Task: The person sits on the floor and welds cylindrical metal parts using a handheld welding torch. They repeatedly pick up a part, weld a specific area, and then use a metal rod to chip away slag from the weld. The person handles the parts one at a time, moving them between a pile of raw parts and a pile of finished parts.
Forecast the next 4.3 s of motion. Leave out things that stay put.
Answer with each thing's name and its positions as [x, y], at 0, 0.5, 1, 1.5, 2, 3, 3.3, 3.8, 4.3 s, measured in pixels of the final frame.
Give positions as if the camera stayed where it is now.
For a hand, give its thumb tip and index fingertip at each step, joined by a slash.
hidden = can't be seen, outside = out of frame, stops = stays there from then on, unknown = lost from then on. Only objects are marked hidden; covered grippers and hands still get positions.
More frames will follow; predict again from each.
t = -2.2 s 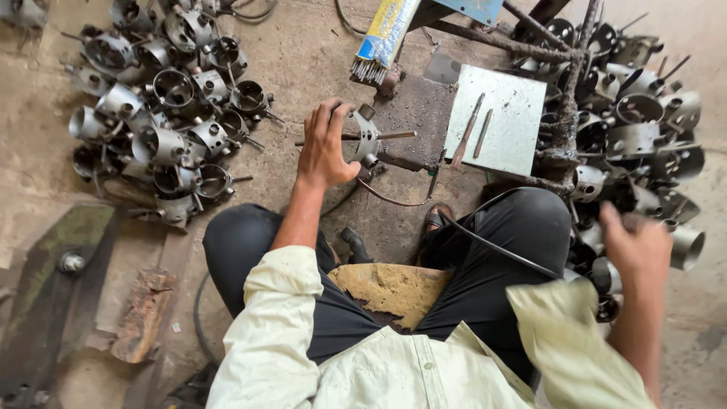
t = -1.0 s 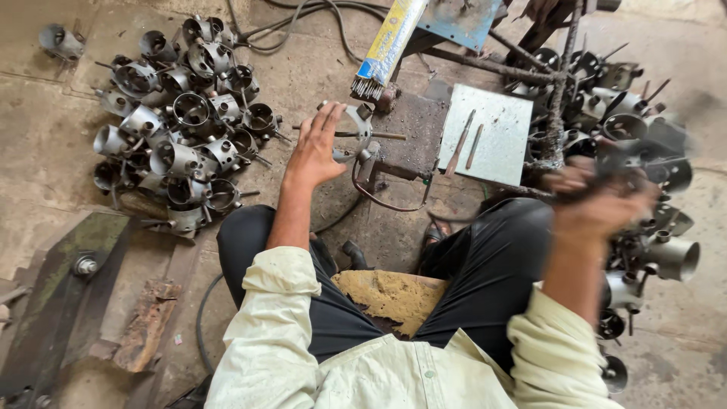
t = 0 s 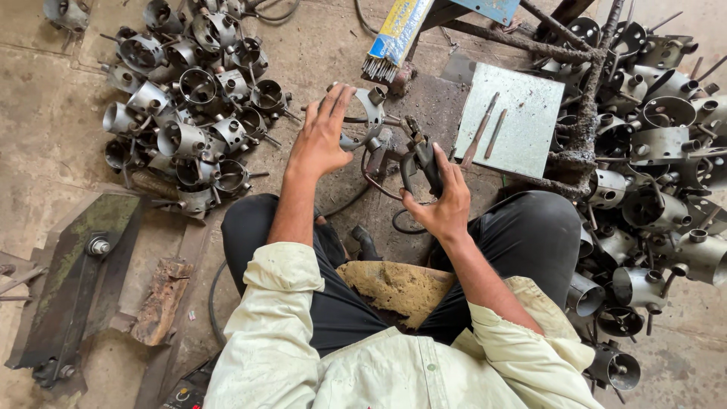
steel cylinder part with rods: [361, 118] [358, 117] [358, 119] [354, 117] [354, 117] [358, 119] [358, 126] [385, 152] [385, 153]
black welding electrode holder: [426, 159] [422, 159] [423, 158] [419, 154] [419, 153] [500, 128] [515, 124] stops
left hand: [341, 156]/[351, 87] [338, 154]/[348, 84] [340, 155]/[347, 84] [346, 153]/[350, 83] [348, 151]/[348, 84] [345, 155]/[348, 84] [365, 146]/[331, 90] [373, 135]/[372, 115] [390, 168]/[386, 125]
right hand: [409, 194]/[439, 145] [406, 191]/[435, 143] [406, 191]/[437, 143] [404, 192]/[434, 142] [402, 190]/[431, 140] [463, 160]/[517, 129] [479, 156]/[528, 130] stops

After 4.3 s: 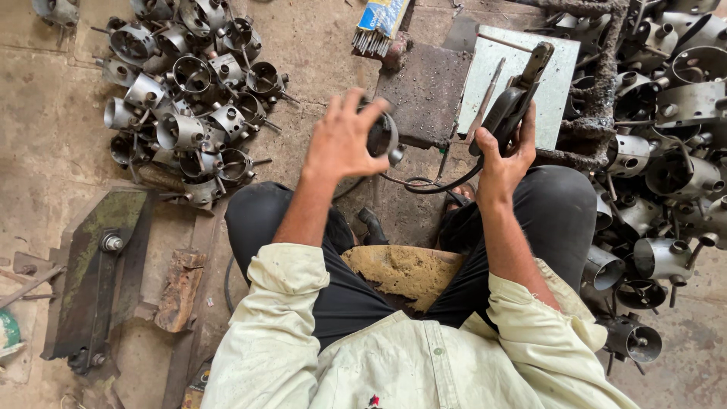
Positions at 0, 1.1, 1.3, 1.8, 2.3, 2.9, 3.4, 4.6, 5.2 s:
steel cylinder part with rods: [377, 134] [349, 115] [351, 116] [347, 114] [349, 113] [347, 115] [346, 113] [357, 113] [342, 100]
black welding electrode holder: [517, 95] [421, 145] [420, 144] [414, 142] [412, 143] [410, 145] [421, 138] [517, 117] [526, 120]
left hand: [384, 150]/[377, 105] [351, 138]/[322, 88] [351, 138]/[323, 89] [350, 137]/[326, 86] [350, 136]/[326, 84] [349, 137]/[325, 85] [348, 135]/[325, 88] [356, 133]/[322, 80] [346, 123]/[307, 75]
right hand: [480, 132]/[530, 102] [409, 183]/[431, 132] [408, 181]/[430, 130] [401, 180]/[426, 129] [401, 181]/[423, 128] [401, 182]/[421, 129] [411, 174]/[436, 125] [513, 123]/[527, 107] [523, 128]/[523, 118]

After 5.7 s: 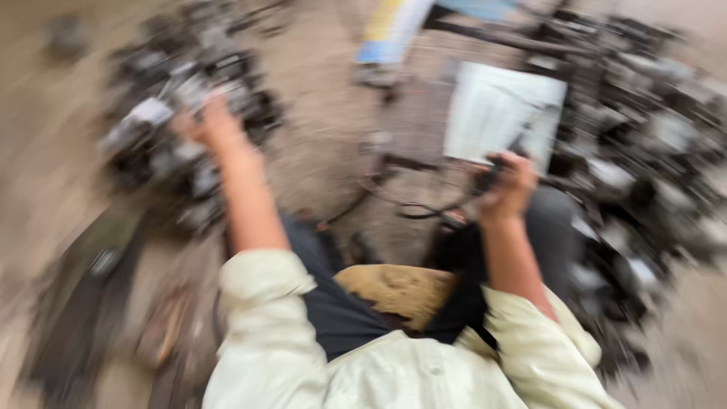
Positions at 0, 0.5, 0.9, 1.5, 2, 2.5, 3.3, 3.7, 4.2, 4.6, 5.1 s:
black welding electrode holder: [502, 165] [580, 261] [553, 291] [573, 268] [573, 268] hidden hidden hidden hidden hidden hidden
steel cylinder part with rods: [626, 361] [626, 361] [626, 361] [664, 363] [669, 371] [565, 142] [378, 118] [363, 116] [365, 118] [360, 115] [357, 116]
flat-tipped metal chipping rod: [478, 118] [478, 118] [478, 118] [478, 118] [478, 118] [478, 118] [478, 118] [478, 118] [496, 80] [443, 135] [435, 125]
right hand: [513, 152]/[514, 145] [593, 271]/[564, 258] [559, 284]/[548, 285] [611, 327]/[621, 335] [655, 347]/[684, 367] [553, 182]/[549, 174] [496, 97]/[519, 91] [478, 101]/[497, 109] [494, 82]/[501, 78] [428, 127]/[436, 121] [420, 125]/[421, 120]

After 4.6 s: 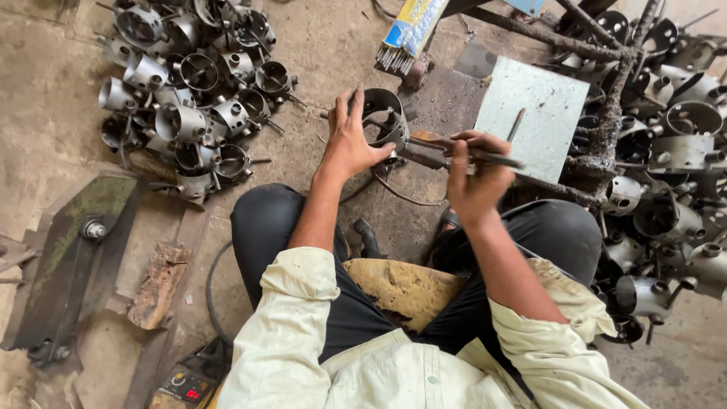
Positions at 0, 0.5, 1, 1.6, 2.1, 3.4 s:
steel cylinder part with rods: [379, 119] [376, 120] [378, 121] [364, 143] [359, 112] [375, 120]
flat-tipped metal chipping rod: [468, 151] [460, 138] [461, 132] [525, 112] [526, 113] [455, 127]
left hand: [391, 149]/[357, 85] [388, 149]/[358, 89] [386, 148]/[357, 87] [351, 126]/[331, 109] [325, 111]/[324, 116] [346, 118]/[336, 100]
right hand: [452, 140]/[461, 133] [443, 136]/[445, 130] [441, 133]/[439, 128] [516, 105]/[519, 100] [522, 106]/[525, 100] [437, 122]/[442, 113]

